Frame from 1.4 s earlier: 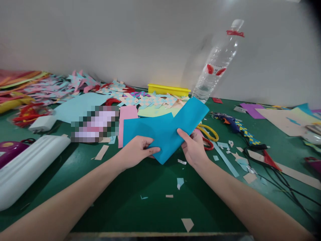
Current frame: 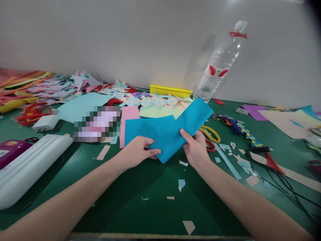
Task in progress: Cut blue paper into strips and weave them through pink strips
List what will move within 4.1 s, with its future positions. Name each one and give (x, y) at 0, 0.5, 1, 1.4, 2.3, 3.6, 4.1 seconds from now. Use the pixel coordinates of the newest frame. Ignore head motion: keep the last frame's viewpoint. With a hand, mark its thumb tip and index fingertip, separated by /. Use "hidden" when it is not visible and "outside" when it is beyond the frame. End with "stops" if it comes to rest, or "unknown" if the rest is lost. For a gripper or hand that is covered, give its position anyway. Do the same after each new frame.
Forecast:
folded blue paper strip: (183, 130) (183, 130) (183, 130) (183, 129) (175, 106) (166, 108) (184, 120)
left hand: (164, 152)/(144, 150) (164, 153)/(145, 150) (164, 153)/(145, 151) (164, 152)/(145, 152) (160, 139)/(159, 143) (158, 136)/(152, 140) (164, 148)/(159, 152)
right hand: (182, 130)/(181, 126) (183, 130)/(182, 125) (183, 130)/(182, 128) (182, 130)/(181, 127) (163, 147)/(166, 151) (166, 146)/(168, 155) (164, 152)/(166, 142)

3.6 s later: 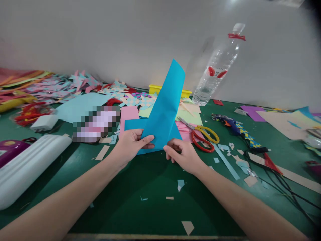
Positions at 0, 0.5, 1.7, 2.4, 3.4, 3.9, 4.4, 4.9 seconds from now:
folded blue paper strip: (166, 108) (183, 121) (178, 141) (167, 182) (167, 182) (167, 182) (167, 183) (162, 184)
left hand: (157, 136)/(152, 140) (163, 148)/(158, 152) (162, 158)/(161, 149) (160, 143)/(157, 148) (160, 144)/(160, 145) (161, 144)/(161, 145) (161, 144)/(160, 145) (160, 144)/(153, 150)
right hand: (165, 146)/(167, 155) (163, 152)/(165, 142) (196, 120)/(202, 133) (168, 142)/(167, 147) (168, 142)/(174, 151) (169, 142)/(174, 151) (168, 141)/(173, 151) (171, 138)/(167, 139)

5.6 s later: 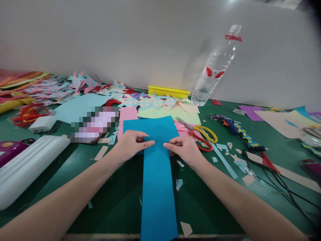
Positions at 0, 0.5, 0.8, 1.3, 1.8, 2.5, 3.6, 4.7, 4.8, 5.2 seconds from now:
folded blue paper strip: (158, 182) (157, 172) (160, 174) (160, 167) (157, 154) (150, 137) (142, 126) (111, 135) (116, 140) (136, 155)
flat blue paper sheet: (149, 127) (149, 127) (149, 127) (149, 127) (149, 127) (149, 127) (149, 127) (147, 150) (155, 154) (146, 124)
left hand: (157, 144)/(150, 148) (148, 133)/(145, 135) (152, 136)/(147, 137) (149, 133)/(145, 131) (144, 125)/(141, 125) (132, 118)/(132, 118) (130, 118)/(128, 112) (119, 110)/(131, 119) unknown
right hand: (165, 143)/(166, 146) (163, 144)/(165, 148) (164, 142)/(166, 148) (163, 147)/(171, 155) (164, 143)/(163, 151) (164, 144)/(176, 153) (164, 154)/(161, 159) (173, 163)/(167, 149) (174, 159)/(169, 144) (197, 135)/(201, 131)

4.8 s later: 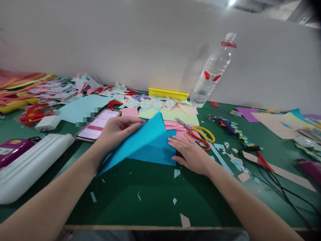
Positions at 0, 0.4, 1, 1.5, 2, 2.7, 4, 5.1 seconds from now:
folded blue paper strip: (120, 137) (137, 153) (131, 143) (133, 141) (132, 144) (132, 144) (142, 149) (142, 149)
flat blue paper sheet: (155, 151) (147, 129) stops
red and yellow scissors: (196, 133) (192, 131) (197, 122) (194, 131) (188, 143) (186, 147) (188, 148) (182, 153)
right hand: (173, 157)/(168, 143) (195, 134)/(199, 131) (196, 131)/(202, 126) (193, 142)/(197, 125) (193, 153)/(188, 138) (194, 153)/(185, 141) (198, 155)/(187, 143) (191, 161)/(182, 148)

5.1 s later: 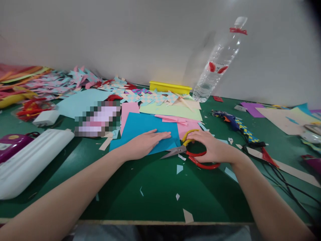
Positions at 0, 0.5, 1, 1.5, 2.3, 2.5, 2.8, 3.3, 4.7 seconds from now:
folded blue paper strip: (144, 145) (144, 145) (143, 144) (143, 145) (143, 145) (143, 146) (143, 146) (143, 146) (151, 143)
red and yellow scissors: (186, 149) (182, 150) (178, 152) (176, 154) (170, 156) (169, 157) (164, 156) (159, 158) (198, 120)
left hand: (159, 142)/(171, 137) (158, 141)/(172, 137) (159, 142)/(170, 136) (159, 142)/(171, 132) (159, 142)/(171, 133) (158, 141)/(171, 134) (158, 142)/(170, 136) (158, 141)/(170, 136) (157, 151)/(163, 141)
right hand: (195, 157)/(185, 144) (191, 158)/(182, 144) (187, 161)/(178, 145) (182, 164)/(175, 147) (177, 167)/(170, 151) (176, 167)/(170, 151) (172, 167)/(167, 151) (166, 168)/(164, 153) (197, 130)/(203, 117)

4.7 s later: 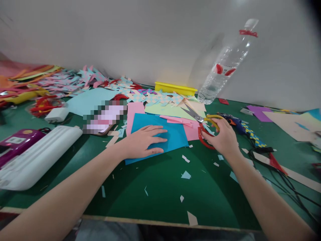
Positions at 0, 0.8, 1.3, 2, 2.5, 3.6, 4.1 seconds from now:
folded blue paper strip: (156, 143) (164, 139) (159, 141) (162, 136) (164, 137) (159, 142) (157, 142)
red and yellow scissors: (204, 122) (209, 118) (207, 120) (195, 143) (183, 153) (172, 151) (169, 153)
left hand: (163, 151)/(168, 142) (162, 145)/(169, 128) (157, 131)/(158, 125) (154, 131)/(160, 118) (154, 132)/(162, 121) (158, 139)/(169, 136) (159, 138)/(169, 132)
right hand: (202, 132)/(209, 119) (207, 128)/(212, 118) (205, 129)/(211, 118) (200, 152)/(194, 137) (192, 163)/(184, 144) (181, 159)/(172, 143) (179, 160)/(169, 145)

